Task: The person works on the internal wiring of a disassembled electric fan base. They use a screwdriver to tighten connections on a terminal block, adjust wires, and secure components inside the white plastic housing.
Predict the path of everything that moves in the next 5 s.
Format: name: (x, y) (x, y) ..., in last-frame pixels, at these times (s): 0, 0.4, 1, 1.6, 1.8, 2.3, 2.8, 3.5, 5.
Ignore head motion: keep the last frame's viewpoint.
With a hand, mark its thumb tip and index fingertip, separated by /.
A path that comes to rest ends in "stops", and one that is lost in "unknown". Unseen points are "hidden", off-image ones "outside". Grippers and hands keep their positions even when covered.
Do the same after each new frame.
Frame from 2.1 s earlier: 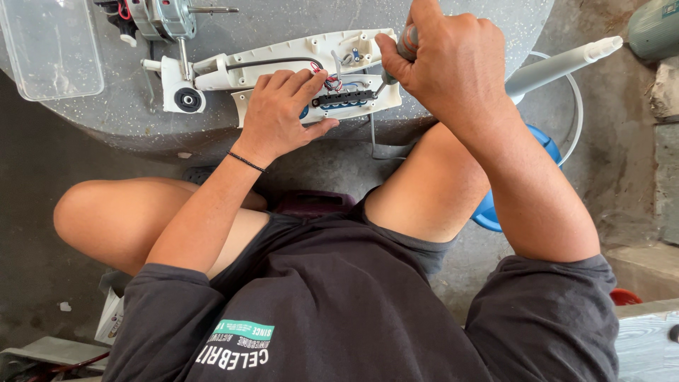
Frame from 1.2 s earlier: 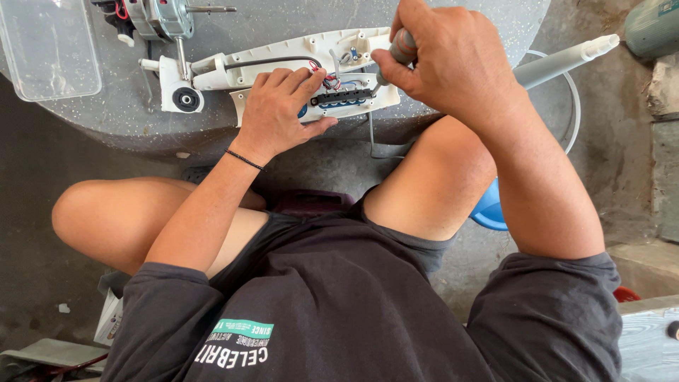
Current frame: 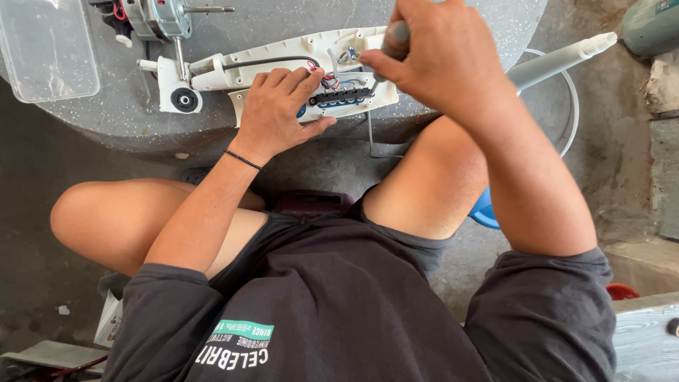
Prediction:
green and grey screwdriver: (392, 51) (398, 51) (389, 49) (434, 107) (430, 105) (427, 93) (409, 44) (390, 98) (388, 73)
white fan cover with black switch block: (314, 97) (314, 97) (315, 98) (308, 102) (309, 102) (308, 101) (307, 104) (302, 128) (286, 132)
white fan housing with attached motor: (275, 58) (275, 58) (275, 58) (275, 58) (275, 58) (275, 58) (275, 58) (273, 85) (278, 100)
left hand: (329, 123)/(320, 71) (328, 122)/(320, 72) (330, 123)/(321, 72) (293, 133)/(284, 111) (297, 132)/(287, 112) (299, 130)/(288, 110) (309, 136)/(288, 104) (331, 145)/(303, 138) (338, 169)/(291, 143)
right hand: (370, 55)/(401, 35) (386, 61)/(402, 27) (402, 38)/(402, 22) (374, 99)/(377, 88) (371, 96)/(376, 89) (366, 100)/(371, 92) (394, 56)/(404, 38) (382, 110)/(386, 98) (378, 20)/(389, 29)

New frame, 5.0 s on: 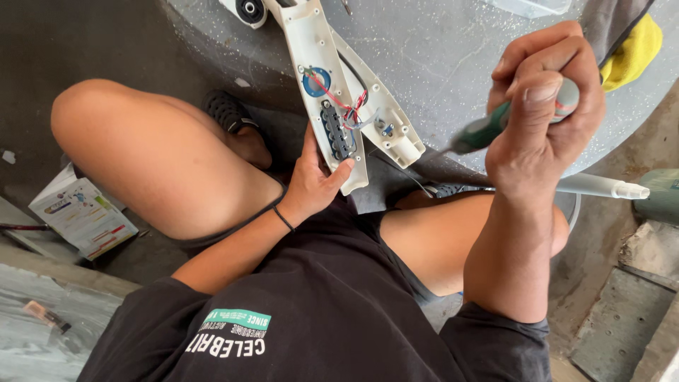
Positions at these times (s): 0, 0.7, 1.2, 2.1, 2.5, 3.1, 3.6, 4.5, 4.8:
green and grey screwdriver: (488, 127) (387, 89) (390, 96) (399, 98) (408, 97) (409, 91) stops
white fan cover with black switch block: (324, 98) (335, 80) (339, 80) (342, 78) (345, 77) stops
white fan housing with attached motor: (342, 66) (322, 46) stops
left hand: (349, 162)/(321, 111) (343, 153)/(319, 112) (344, 150)/(321, 112) (341, 151)/(318, 111) (340, 149)/(317, 109) (340, 146)/(317, 106) stops
right hand: (524, 78)/(515, 89) (387, 101)/(426, 76) (386, 114)/(422, 92) (398, 119)/(427, 102) (416, 120)/(448, 89) (416, 114)/(434, 82) (424, 114)/(435, 78) (424, 120)/(414, 96) (399, 111)/(426, 81)

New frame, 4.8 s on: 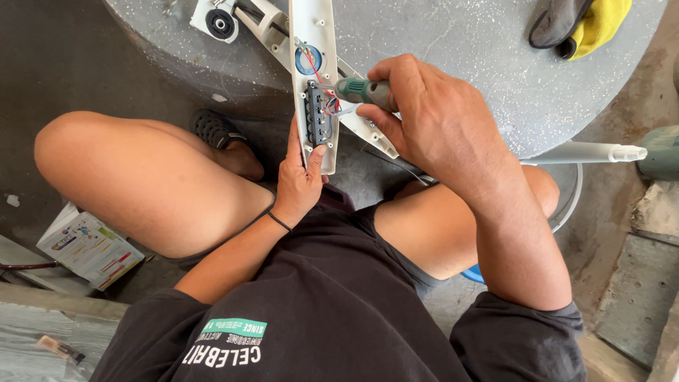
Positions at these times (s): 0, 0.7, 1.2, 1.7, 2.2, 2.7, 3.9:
green and grey screwdriver: (356, 90) (402, 90) (446, 67) (431, 76) (405, 97) stops
white fan cover with black switch block: (313, 77) (325, 70) (328, 69) (326, 70) (326, 69) (335, 63) (317, 64)
left hand: (322, 148)/(295, 113) (325, 150)/(322, 129) (325, 144)/(326, 135) (330, 150)/(330, 129) (329, 147)/(327, 129) (333, 146)/(334, 113) (328, 135)/(331, 117)
right hand: (361, 110)/(380, 77) (454, 92)/(472, 74) (465, 89)/(480, 86) (440, 100)/(458, 84) (351, 154)/(354, 139) (350, 177)/(361, 138) (354, 164)/(347, 153)

